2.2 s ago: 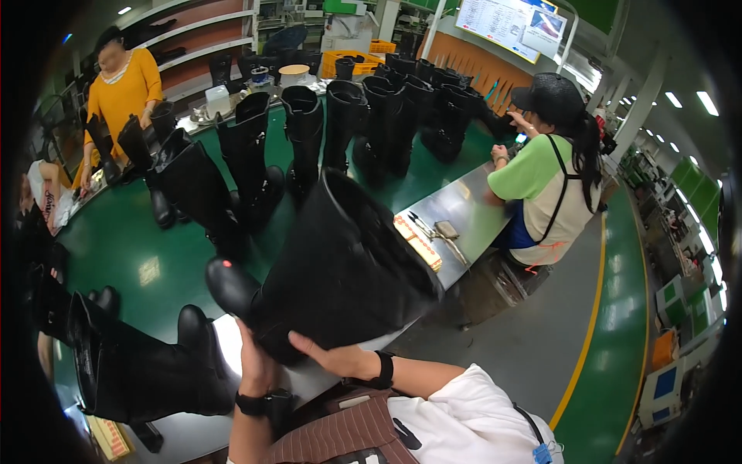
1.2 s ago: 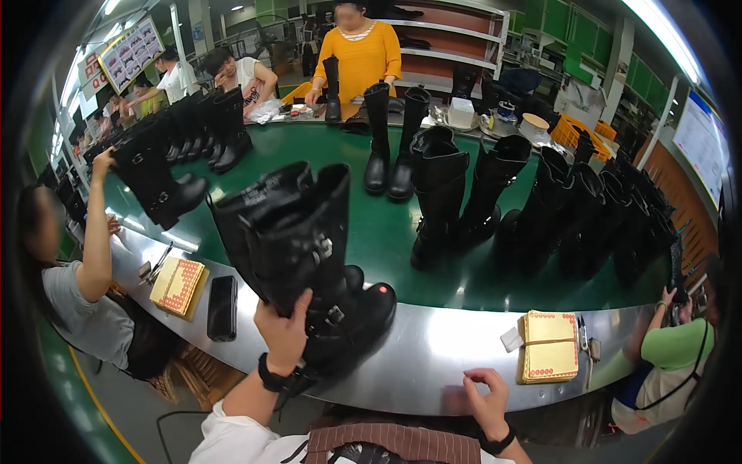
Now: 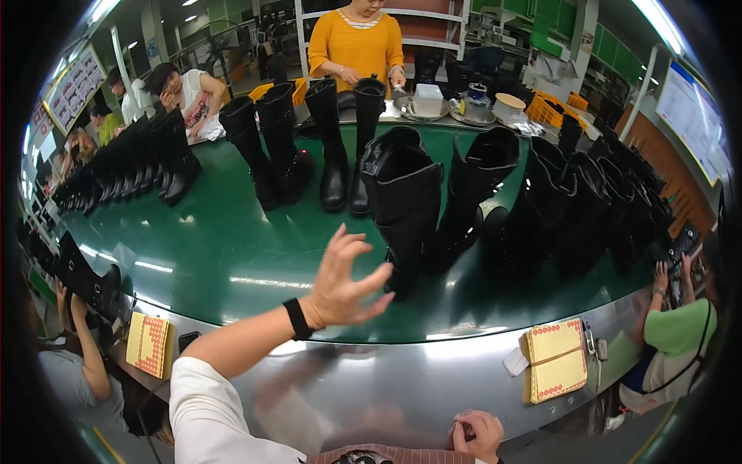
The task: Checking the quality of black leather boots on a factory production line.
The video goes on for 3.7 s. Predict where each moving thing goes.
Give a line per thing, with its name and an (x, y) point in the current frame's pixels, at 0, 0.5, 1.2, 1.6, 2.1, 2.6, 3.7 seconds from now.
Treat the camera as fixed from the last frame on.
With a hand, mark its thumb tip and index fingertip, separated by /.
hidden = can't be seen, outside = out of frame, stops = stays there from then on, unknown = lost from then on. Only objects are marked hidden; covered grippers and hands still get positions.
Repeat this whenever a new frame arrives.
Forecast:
tall black leather boot: (403, 209) (440, 183) (345, 341) (306, 358) (331, 414) (338, 434) (302, 340)
tall black leather boot: (470, 197) (471, 189) (496, 326) (541, 356) (555, 388) stops
left hand: (383, 283)/(385, 262) (461, 205)/(444, 203) (379, 413)/(375, 386) (328, 421)/(253, 425) outside outside (361, 419)/(347, 397)
right hand: (463, 422)/(464, 419) (460, 423)/(462, 419) (450, 386)/(466, 361) (520, 406)/(518, 403) (410, 421)/(425, 375) (401, 386)/(386, 364) (376, 409)/(382, 408)

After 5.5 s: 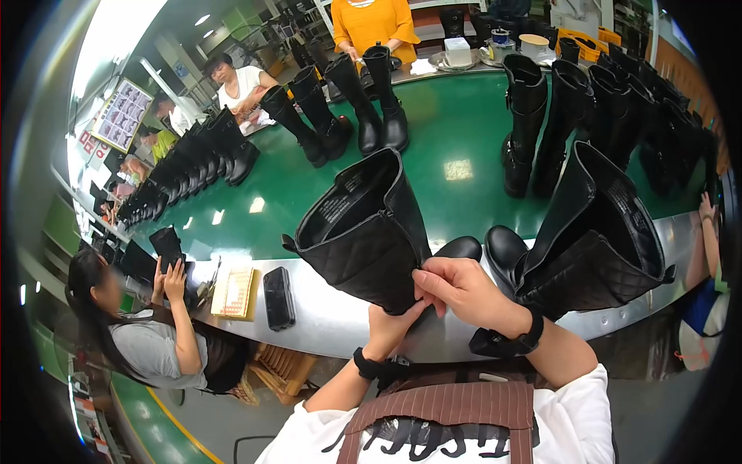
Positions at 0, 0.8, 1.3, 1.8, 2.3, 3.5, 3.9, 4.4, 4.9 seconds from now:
tall black leather boot: (373, 244) (354, 247) (354, 247) (354, 247) (354, 247) (396, 264) (393, 267) (371, 270) (405, 306)
tall black leather boot: (580, 249) (586, 250) (580, 243) (584, 247) (586, 253) (558, 258) (558, 259) (570, 265) (555, 291)
left hand: (420, 301)/(398, 276) (439, 322)/(423, 287) (528, 282)/(524, 223) (511, 319)/(503, 315) (538, 310)/(528, 335) (421, 289)/(441, 274) (422, 298)/(440, 280) (427, 313)/(436, 294) (437, 291)/(451, 283)
right hand: (415, 272)/(418, 295) (617, 340)/(614, 323) (614, 274)/(667, 245) (549, 328)/(566, 291) (521, 324)/(527, 306) (525, 307)/(504, 289) (529, 312)/(505, 294) (507, 325)/(506, 296) (485, 321)/(483, 293)

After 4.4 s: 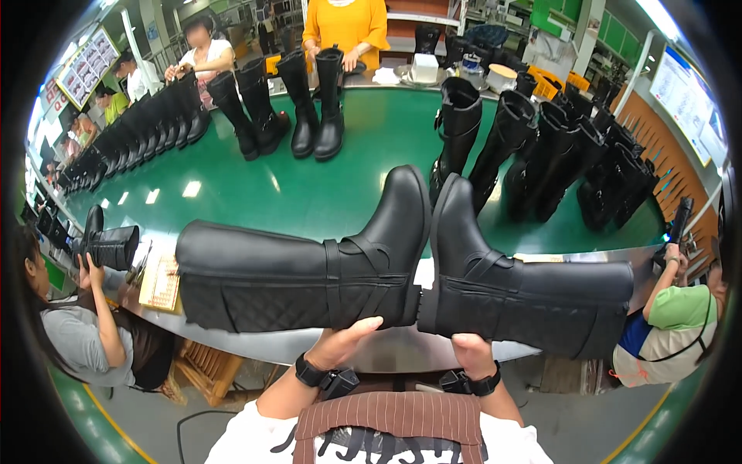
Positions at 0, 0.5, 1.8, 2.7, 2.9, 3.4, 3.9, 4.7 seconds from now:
tall black leather boot: (319, 273) (351, 314) (380, 189) (387, 183) (395, 189) (463, 239) (432, 238) (431, 235)
tall black leather boot: (516, 284) (501, 312) (476, 190) (481, 191) (483, 190) (521, 326) (507, 213) (503, 231)
left hand: (375, 321)/(383, 302) (386, 300)/(399, 293) (344, 274)/(371, 261) (354, 282)/(366, 264) (362, 281)/(388, 269) (371, 292)/(397, 288) (351, 262)/(353, 247) (420, 313)/(431, 292)
right hand: (454, 337)/(453, 309) (433, 332)/(430, 305) (505, 287)/(480, 273) (496, 292)/(473, 276) (495, 300)/(465, 277) (545, 247)/(550, 206) (494, 249)/(489, 235) (446, 324)/(462, 286)

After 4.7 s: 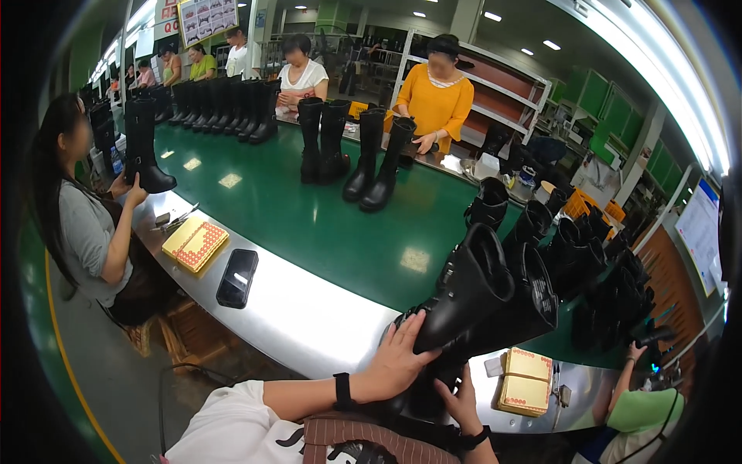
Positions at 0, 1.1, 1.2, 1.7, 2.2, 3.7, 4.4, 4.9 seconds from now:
tall black leather boot: (454, 304) (377, 240) (379, 229) (438, 155) (436, 175) stops
tall black leather boot: (510, 316) hidden hidden (419, 138) (406, 166) stops
tall black leather boot: (483, 211) (483, 211) (483, 211) (483, 211) (483, 211) (470, 216) (489, 294) (421, 285)
tall black leather boot: (527, 230) (527, 230) (527, 230) (527, 230) (527, 230) (527, 230) (520, 327) (533, 346)
left hand: (420, 364)/(437, 349) (363, 260)/(355, 250) (368, 246)/(360, 239) (434, 175)/(420, 169) (410, 224)/(405, 205) (456, 290)/(461, 263) (471, 364)/(473, 324) (403, 337)/(395, 311)
right hand: (434, 384)/(458, 359) (456, 411)/(459, 410) (454, 410)/(458, 408) (459, 407)/(462, 400) (456, 409)/(460, 401) (456, 406)/(461, 399) (425, 381)/(472, 342) (503, 381)/(506, 373)

